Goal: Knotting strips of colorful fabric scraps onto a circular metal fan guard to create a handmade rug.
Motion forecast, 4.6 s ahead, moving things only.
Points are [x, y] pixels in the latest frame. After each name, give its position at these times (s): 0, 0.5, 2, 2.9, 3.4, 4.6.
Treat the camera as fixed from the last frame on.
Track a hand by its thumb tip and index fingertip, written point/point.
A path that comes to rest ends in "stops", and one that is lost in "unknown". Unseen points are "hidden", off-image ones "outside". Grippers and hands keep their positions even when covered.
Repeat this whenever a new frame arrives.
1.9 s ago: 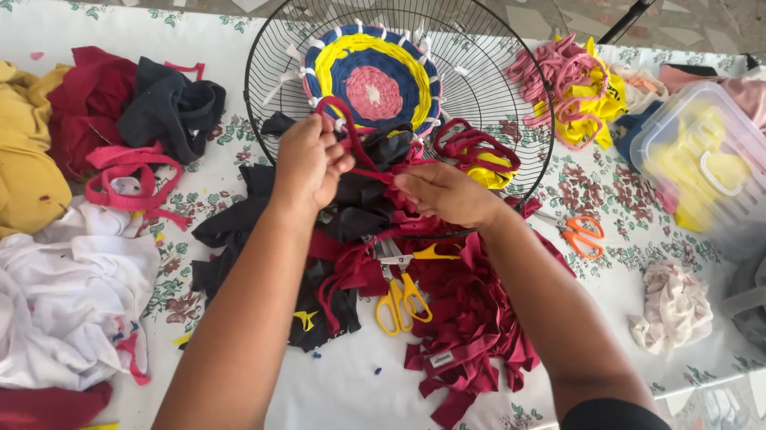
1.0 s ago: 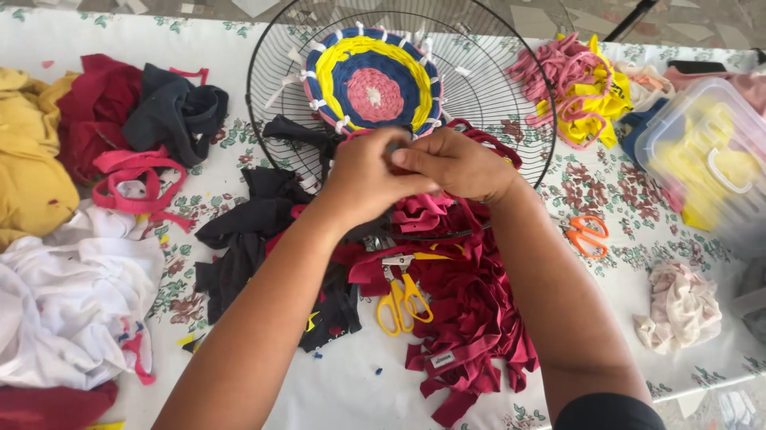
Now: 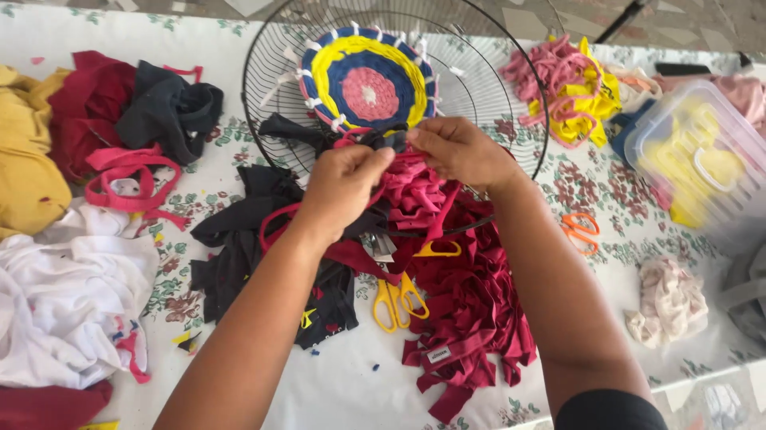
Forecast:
thin maroon fabric strip: [389, 167] [383, 178] [427, 218] [415, 174] [404, 163] [474, 225]
left hand: [388, 155]/[382, 183] [322, 150]/[305, 130] [408, 268]/[401, 272] [425, 177]/[430, 162] [295, 95]/[303, 137] [481, 279]/[454, 316]
right hand: [414, 131]/[420, 155] [426, 127]/[430, 133] [515, 133]/[497, 143] [416, 126]/[419, 161] [466, 163]/[491, 190] [549, 128]/[535, 128]

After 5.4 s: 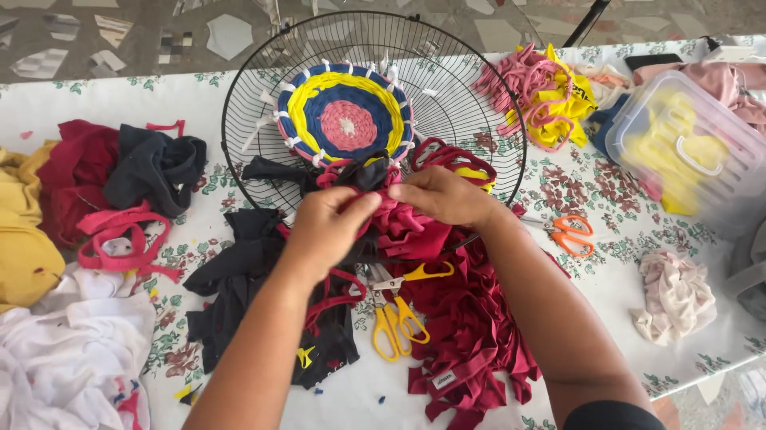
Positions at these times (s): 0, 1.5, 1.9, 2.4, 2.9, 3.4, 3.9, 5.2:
thin maroon fabric strip: [383, 203] [429, 249] [429, 254] [395, 216] [393, 203] [355, 249] [353, 267] [391, 192]
black fabric scrap: hidden hidden hidden hidden hidden [328, 270] [328, 270] [356, 233]
left hand: [379, 199]/[373, 221] [374, 284]/[362, 337] [368, 288]/[353, 344] [354, 220]/[318, 179] [383, 209]/[388, 201] [416, 248]/[416, 258] [430, 261]/[439, 273] [375, 284]/[323, 230]
right hand: [396, 191]/[418, 215] [515, 149]/[498, 155] [523, 141]/[501, 146] [460, 112]/[451, 136] [424, 209]/[418, 221] [474, 156]/[464, 171] [476, 150]/[478, 159] [415, 157]/[404, 147]

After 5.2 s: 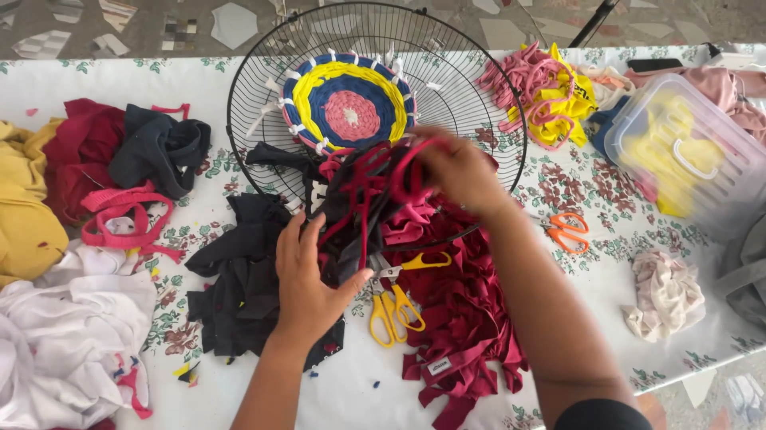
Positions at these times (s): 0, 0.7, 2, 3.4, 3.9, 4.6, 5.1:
thin maroon fabric strip: [389, 179] [394, 194] [405, 165] [392, 188] stops
wide maroon fabric strip: hidden hidden hidden hidden hidden [393, 277] [380, 248]
open yellow-handled scissors: [395, 271] [395, 271] [395, 271] [395, 271] [380, 271] [332, 263] [333, 277]
black fabric scrap: [353, 221] [348, 241] [340, 214] [297, 245] [287, 254] stops
left hand: [371, 269]/[321, 214] [309, 275]/[306, 249] [366, 241]/[350, 230] [343, 267]/[346, 238] [389, 284]/[381, 250] [323, 286]/[322, 249] [398, 284]/[393, 250]
right hand: [413, 146]/[403, 136] [440, 189]/[411, 146] [350, 199]/[366, 154] [402, 224]/[377, 205] [427, 273]/[422, 261] [394, 292]/[396, 286] [401, 244]/[392, 239]

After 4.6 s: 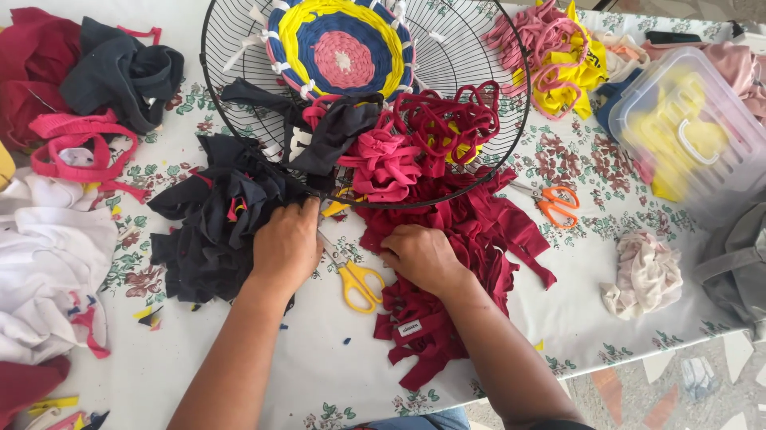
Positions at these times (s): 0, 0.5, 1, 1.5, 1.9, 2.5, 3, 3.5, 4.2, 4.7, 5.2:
wide maroon fabric strip: [385, 239] [377, 206] [388, 148] [413, 111] [405, 95] [399, 143] [393, 172] [413, 175] [425, 157] [419, 148] [391, 159]
open yellow-handled scissors: [323, 217] [306, 243] stops
left hand: [311, 242]/[312, 203] [393, 245]/[391, 210] [377, 244]/[378, 234] [342, 224]/[351, 227] [370, 168]/[374, 103] [273, 197]/[261, 189] [259, 241]/[265, 218] [327, 291]/[331, 300] [418, 154]/[418, 155] [410, 129]/[428, 114] [386, 134]/[384, 52]
right hand: [385, 254]/[387, 248] [401, 203]/[392, 197] [443, 57]/[438, 57] [554, 1]/outside [493, 18]/[493, 8] [537, 99]/[543, 102] [543, 99]/[548, 102] [529, 98]/[531, 93] [477, 96]/[479, 94] [472, 74]/[457, 75] [422, 116]/[411, 106]

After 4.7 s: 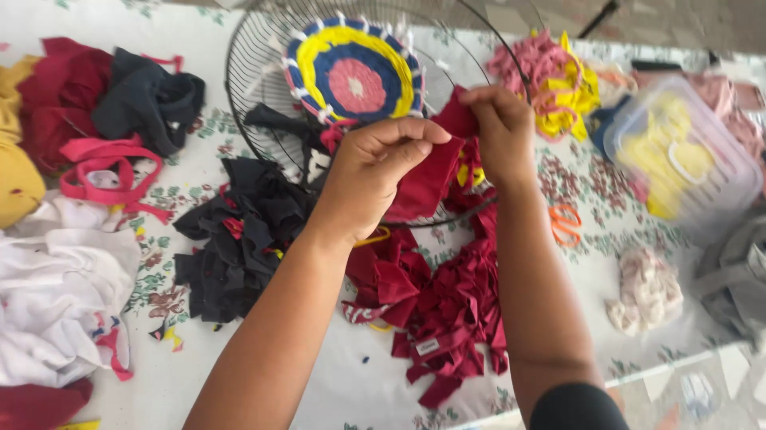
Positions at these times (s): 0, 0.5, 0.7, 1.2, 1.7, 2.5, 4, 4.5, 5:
wide maroon fabric strip: [431, 167] [405, 177] [404, 163] [339, 191] [327, 212] [364, 236] [368, 251] [353, 248] [321, 235]
yellow-handled scissors: [379, 327] [379, 327] [379, 327] [379, 327] [379, 327] [379, 327] [379, 327] [372, 298] [377, 319]
left hand: [425, 149]/[441, 137] [402, 153]/[403, 82] [405, 152]/[389, 74] [341, 177]/[333, 111] [318, 185]/[316, 179] [361, 224]/[360, 204] [366, 254]/[364, 239] [350, 242]/[349, 233] [312, 220]/[312, 208]
right hand: [478, 102]/[464, 102] [435, 138]/[423, 130] [428, 160]/[419, 124] [350, 151]/[347, 154] [341, 181]/[333, 180] [368, 211]/[365, 203] [368, 320]/[366, 313] [387, 308]/[376, 275] [405, 339]/[368, 306]

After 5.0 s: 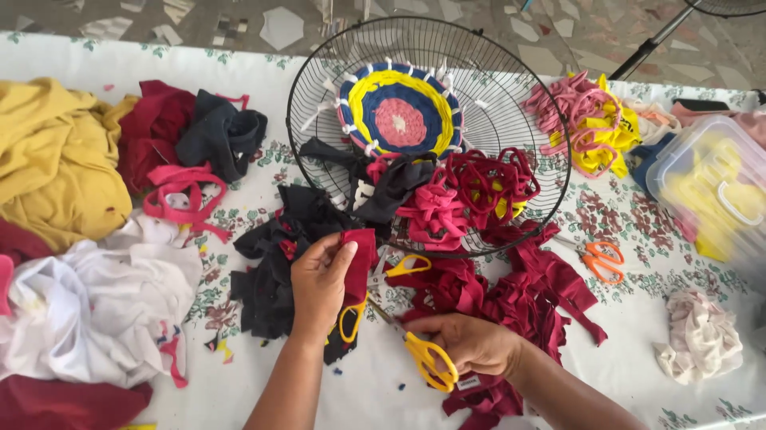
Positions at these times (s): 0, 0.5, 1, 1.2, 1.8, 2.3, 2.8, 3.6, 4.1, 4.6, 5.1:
wide maroon fabric strip: [359, 263] [380, 264] [400, 272] [393, 274] [402, 258] [401, 260] [399, 264] [394, 267] [394, 272] [395, 273] [390, 277]
yellow-handled scissors: [415, 344] [418, 280] [422, 303] [416, 302] [423, 288] [424, 288] [422, 290] [423, 292] [428, 291] stops
left hand: [351, 249]/[351, 238] [378, 249]/[371, 239] [409, 265]/[397, 240] [402, 265]/[388, 233] [410, 247]/[382, 219] [409, 256]/[381, 221] [407, 260]/[383, 220] [415, 253]/[415, 251] [409, 263]/[411, 261] [411, 257]/[412, 261] [400, 251]/[404, 253]
right hand: [439, 368]/[402, 334] [401, 312]/[403, 275] [399, 329]/[404, 284] [394, 327]/[404, 292] [395, 309]/[420, 294] [396, 307]/[420, 291] [395, 310]/[421, 294] [398, 304]/[420, 294] [408, 309]/[427, 291] [411, 325]/[415, 294] [412, 319]/[418, 297]

